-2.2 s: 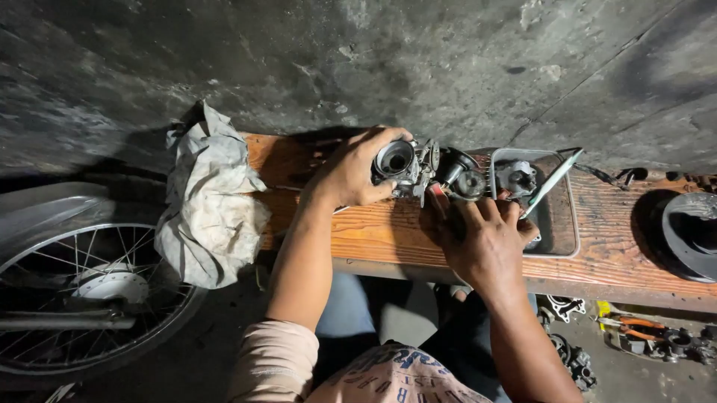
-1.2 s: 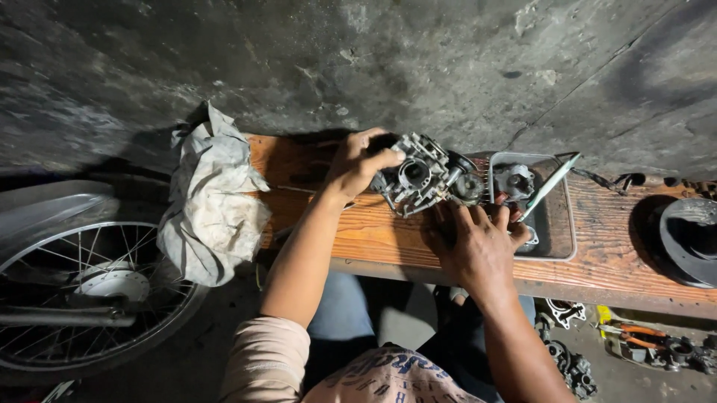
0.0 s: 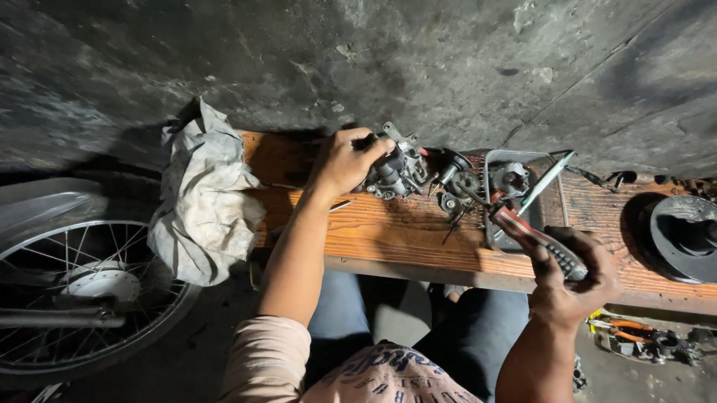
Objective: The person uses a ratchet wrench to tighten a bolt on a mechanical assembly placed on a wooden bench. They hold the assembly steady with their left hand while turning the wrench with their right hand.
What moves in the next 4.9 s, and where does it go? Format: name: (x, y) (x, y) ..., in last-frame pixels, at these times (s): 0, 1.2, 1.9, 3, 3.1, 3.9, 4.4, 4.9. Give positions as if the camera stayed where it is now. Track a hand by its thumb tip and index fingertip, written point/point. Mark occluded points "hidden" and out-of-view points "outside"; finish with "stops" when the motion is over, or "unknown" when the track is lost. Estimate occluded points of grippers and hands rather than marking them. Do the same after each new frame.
silver metal carburetor: (392, 166) (394, 165) (415, 162) (410, 157) stops
red and grey handled screwdriver: (518, 227) (516, 241) (511, 238) (396, 225) (394, 222) (409, 231) (404, 224) (404, 224)
left hand: (391, 143)/(372, 132) (416, 160)/(386, 155) (447, 173)/(422, 155) (396, 189)/(389, 189) (393, 201)/(387, 203) (414, 211)/(411, 209) (435, 208)/(435, 208) (428, 187)/(426, 188)
right hand: (550, 248)/(558, 232) (560, 254)/(588, 244) (550, 239)/(576, 230) (403, 250)/(422, 233) (404, 243)/(422, 230) (426, 225)/(437, 214) (446, 222)/(445, 214) (467, 218)/(473, 209)

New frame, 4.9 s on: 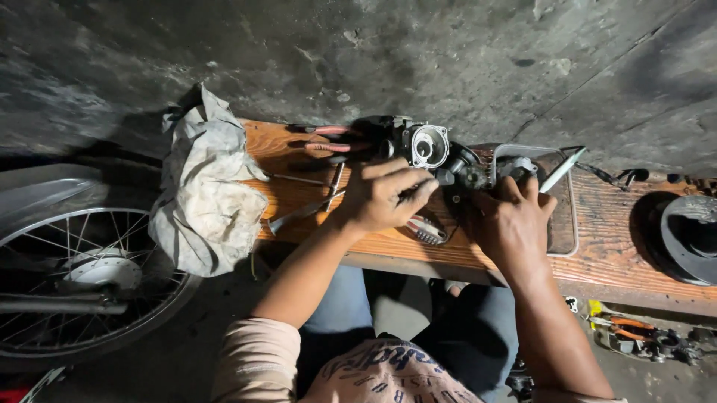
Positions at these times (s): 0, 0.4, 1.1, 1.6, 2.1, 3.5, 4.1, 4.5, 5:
red and grey handled screwdriver: (411, 224) (411, 224) (402, 223) (529, 174) (509, 137) (499, 141) (486, 150) (501, 146) (514, 147)
left hand: (435, 182)/(433, 184) (406, 144)/(407, 125) (418, 196)/(424, 121) (434, 197)/(427, 121) (433, 189)/(429, 123) (433, 195)/(427, 121) (436, 195)/(427, 121) (440, 190)/(429, 117) (440, 189)/(430, 119)
right hand: (473, 214)/(480, 205) (498, 211)/(490, 211) (432, 256)/(440, 221) (599, 194)/(633, 153) (555, 160)/(583, 124) (538, 148)/(560, 139) (532, 159)/(550, 139) (543, 144)/(541, 138) (553, 149)/(552, 132)

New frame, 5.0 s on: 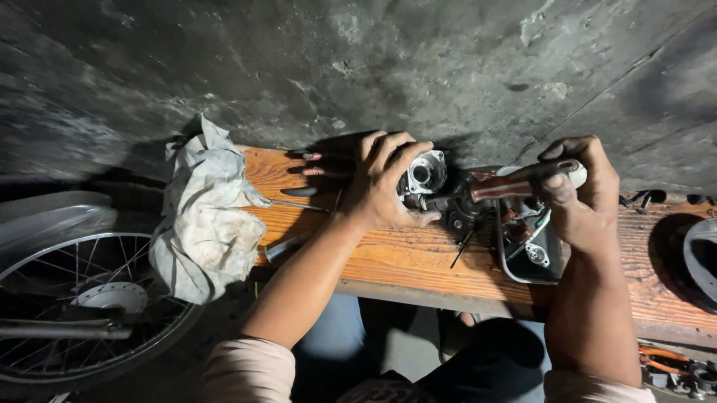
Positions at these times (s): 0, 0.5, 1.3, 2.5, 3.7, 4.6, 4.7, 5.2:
right hand: (556, 178)/(555, 159) (550, 175)/(557, 163) (539, 195)/(565, 156) (559, 191)/(560, 162) (554, 217)/(573, 164) (547, 181)/(562, 157) (549, 196)/(572, 162) (551, 178)/(568, 155)

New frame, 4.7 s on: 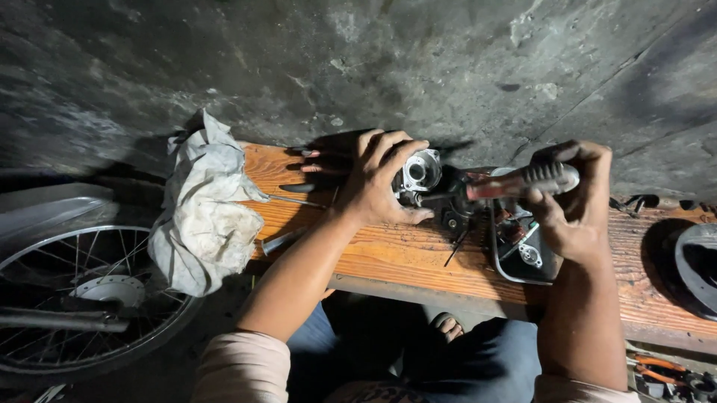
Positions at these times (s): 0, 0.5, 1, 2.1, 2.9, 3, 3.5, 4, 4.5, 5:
right hand: (538, 192)/(562, 160) (541, 176)/(559, 154) (544, 189)/(563, 159) (536, 208)/(563, 165) (536, 186)/(559, 161) (552, 218)/(565, 163) (540, 211)/(565, 163) (539, 210)/(560, 167) (533, 205)/(562, 165) (533, 200)/(557, 160)

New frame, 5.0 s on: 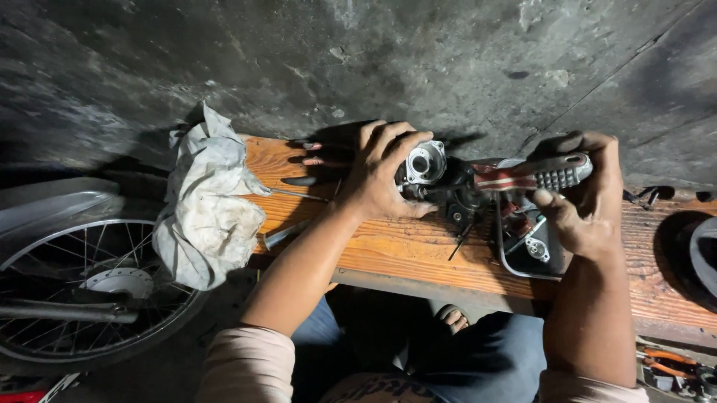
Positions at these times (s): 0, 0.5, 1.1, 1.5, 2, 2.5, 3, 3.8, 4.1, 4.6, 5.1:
red and grey handled screwdriver: (505, 179) (505, 180) (507, 181) (507, 181) (506, 187) (540, 187) (535, 188) (532, 181) (547, 184) (525, 191) (516, 198)
left hand: (436, 212)/(428, 136) (436, 211)/(428, 137) (437, 210)/(429, 136) (437, 212)/(429, 137) (435, 211)/(428, 137) (436, 211)/(428, 138) (436, 211)/(428, 138) (437, 211)/(427, 138) (429, 215)/(427, 139) (423, 210)/(428, 147) (420, 205)/(422, 160)
right hand: (540, 193)/(566, 151) (549, 194)/(566, 150) (539, 182)/(561, 156) (549, 190)/(564, 151) (561, 215)/(583, 164) (588, 196)/(622, 161) (580, 188)/(591, 154) (568, 179)/(594, 150) (595, 178)/(635, 159) (571, 182)/(603, 163) (564, 205)/(605, 177)

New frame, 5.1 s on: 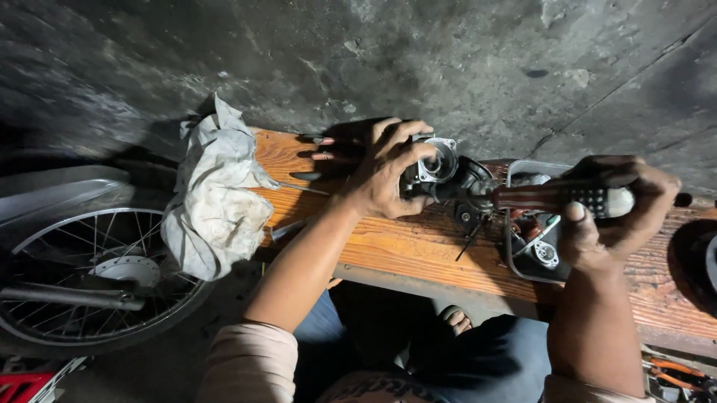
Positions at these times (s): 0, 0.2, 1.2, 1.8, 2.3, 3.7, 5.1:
silver metal carburetor: (428, 168) (428, 168) (426, 168) (427, 169) (428, 168) (415, 165) (415, 177)
red and grey handled screwdriver: (529, 197) (529, 196) (541, 209) (515, 231) (510, 230) (559, 212) (512, 215)
left hand: (429, 202)/(432, 156) (428, 202)/(431, 157) (420, 190)/(431, 158) (413, 196)/(433, 158) (428, 219)/(441, 134) (420, 179)/(401, 150) (426, 194)/(396, 169)
right hand: (579, 206)/(622, 178) (578, 204)/(624, 178) (591, 210)/(628, 189) (539, 205)/(547, 198) (531, 201)/(536, 198) (648, 220)/(680, 203) (567, 236)/(610, 222)

